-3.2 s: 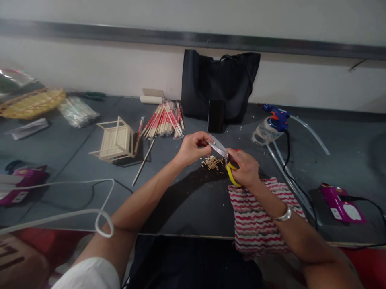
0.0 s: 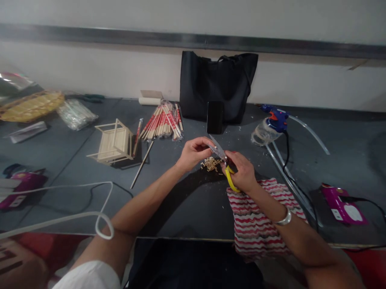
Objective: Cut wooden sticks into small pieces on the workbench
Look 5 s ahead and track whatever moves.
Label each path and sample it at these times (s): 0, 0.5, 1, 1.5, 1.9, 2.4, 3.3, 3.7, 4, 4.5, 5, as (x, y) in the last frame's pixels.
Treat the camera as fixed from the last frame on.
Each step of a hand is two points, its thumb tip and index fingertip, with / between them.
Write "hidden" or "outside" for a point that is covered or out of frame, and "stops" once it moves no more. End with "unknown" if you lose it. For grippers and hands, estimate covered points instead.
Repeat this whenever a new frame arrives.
left hand: (218, 150)/(213, 149) (217, 153)/(213, 151) (216, 153)/(213, 151) (218, 150)/(213, 150) (217, 148)/(210, 147) (215, 145)/(208, 142) (214, 147)/(203, 142) stops

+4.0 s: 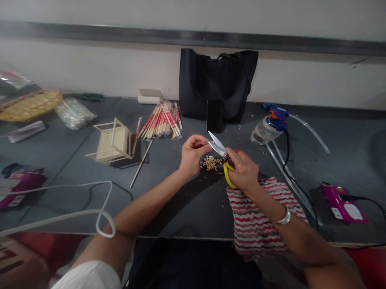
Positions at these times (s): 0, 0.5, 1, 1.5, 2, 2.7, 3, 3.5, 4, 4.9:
scissors with yellow and red handles: (225, 157) (225, 156) (226, 155) (226, 155) (228, 154) (232, 151) (231, 151) (231, 151) (230, 152) (226, 156)
left hand: (214, 146)/(203, 143) (212, 146)/(202, 143) (213, 145)/(203, 141) (212, 146)/(203, 141) (213, 144)/(204, 140) (194, 149)/(199, 151) (198, 152)/(200, 155) (197, 157)/(199, 159) (204, 159)/(205, 159) (214, 149)/(210, 144)
right hand: (226, 161)/(223, 149) (228, 161)/(223, 149) (228, 160)/(224, 149) (229, 160)/(224, 149) (230, 159)/(225, 149) (231, 155)/(228, 146) (230, 155)/(228, 147) (230, 155)/(228, 147) (229, 157)/(225, 147) (230, 160)/(222, 149)

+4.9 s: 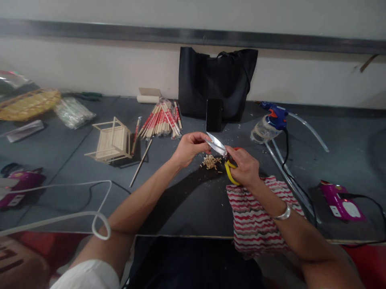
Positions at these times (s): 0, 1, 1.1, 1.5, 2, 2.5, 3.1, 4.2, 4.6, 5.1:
small wooden stick piece: (209, 144) (210, 143) (209, 143) (208, 143) (210, 140) (211, 138) (210, 137) (211, 142) (211, 137) (208, 136)
left hand: (213, 148)/(209, 143) (213, 146)/(210, 142) (213, 146)/(210, 142) (212, 146)/(208, 143) (213, 143)/(206, 141) (214, 142)/(206, 139) (213, 140)/(204, 139) (213, 141)/(208, 140) (213, 139)/(207, 136) (210, 137)/(204, 135)

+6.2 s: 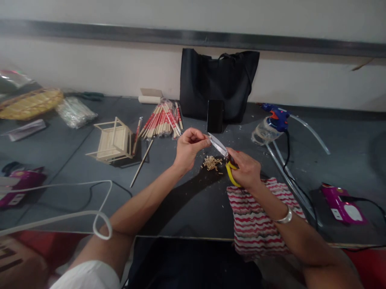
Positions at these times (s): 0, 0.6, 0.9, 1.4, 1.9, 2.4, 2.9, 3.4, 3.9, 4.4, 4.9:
left hand: (212, 141)/(200, 139) (213, 143)/(201, 141) (211, 144)/(199, 140) (212, 142)/(200, 138) (196, 145)/(200, 146) (208, 156)/(210, 158) (210, 159)/(208, 161) (214, 143)/(212, 141) (216, 144)/(211, 144) (216, 145)/(212, 146) (217, 147)/(213, 147)

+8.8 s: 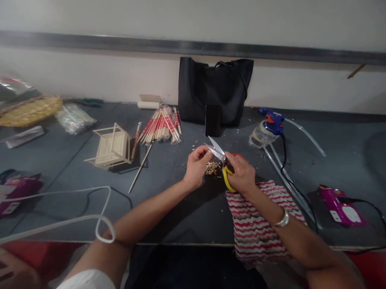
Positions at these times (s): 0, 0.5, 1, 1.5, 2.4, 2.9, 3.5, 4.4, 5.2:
scissors with yellow and red handles: (224, 161) (224, 161) (224, 161) (224, 161) (231, 155) (229, 155) (228, 156) (223, 163) (223, 163)
small wooden stick piece: (210, 151) (211, 152) (210, 152) (209, 152) (199, 142) hidden hidden hidden hidden
left hand: (216, 150)/(213, 152) (215, 151)/(213, 153) (215, 151)/(213, 153) (214, 151)/(212, 154) (197, 144)/(199, 145) (201, 155)/(203, 157) (205, 160)/(206, 162) (213, 151)/(210, 151) (216, 151)/(211, 152)

